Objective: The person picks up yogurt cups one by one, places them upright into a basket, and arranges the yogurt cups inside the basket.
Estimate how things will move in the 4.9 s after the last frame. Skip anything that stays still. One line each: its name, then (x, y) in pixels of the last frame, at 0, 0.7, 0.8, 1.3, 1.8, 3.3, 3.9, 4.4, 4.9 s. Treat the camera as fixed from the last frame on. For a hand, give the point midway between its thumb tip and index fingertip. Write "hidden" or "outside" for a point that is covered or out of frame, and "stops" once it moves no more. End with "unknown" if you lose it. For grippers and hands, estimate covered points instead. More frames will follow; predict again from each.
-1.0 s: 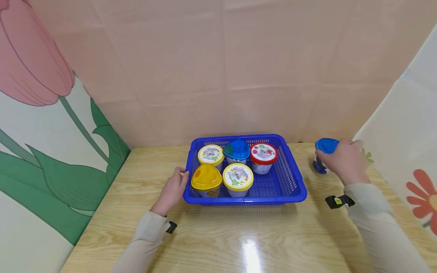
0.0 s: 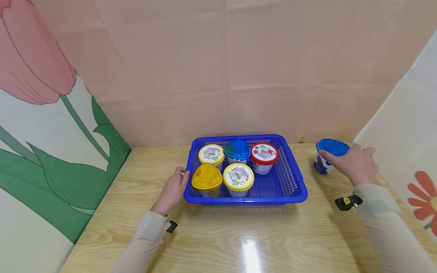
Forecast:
yogurt cup with blue lid and blueberry print: (329, 155) (329, 155) (329, 155) (328, 155) (327, 154) (319, 142) (310, 142) (299, 147) (291, 155)
right hand: (349, 153) (346, 152) (346, 152) (345, 153) (345, 150) (340, 139) (330, 137) (317, 141) (306, 149)

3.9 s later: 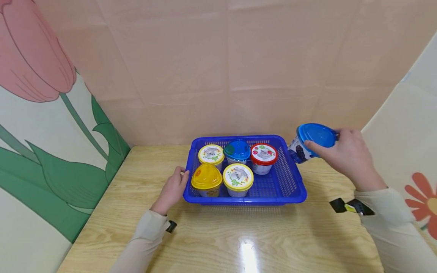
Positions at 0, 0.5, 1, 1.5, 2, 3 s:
yogurt cup with blue lid and blueberry print: (310, 143) (299, 148) (291, 155) (283, 161) (277, 167) hidden
right hand: (330, 138) (317, 142) (306, 150) (296, 156) (289, 160) unknown

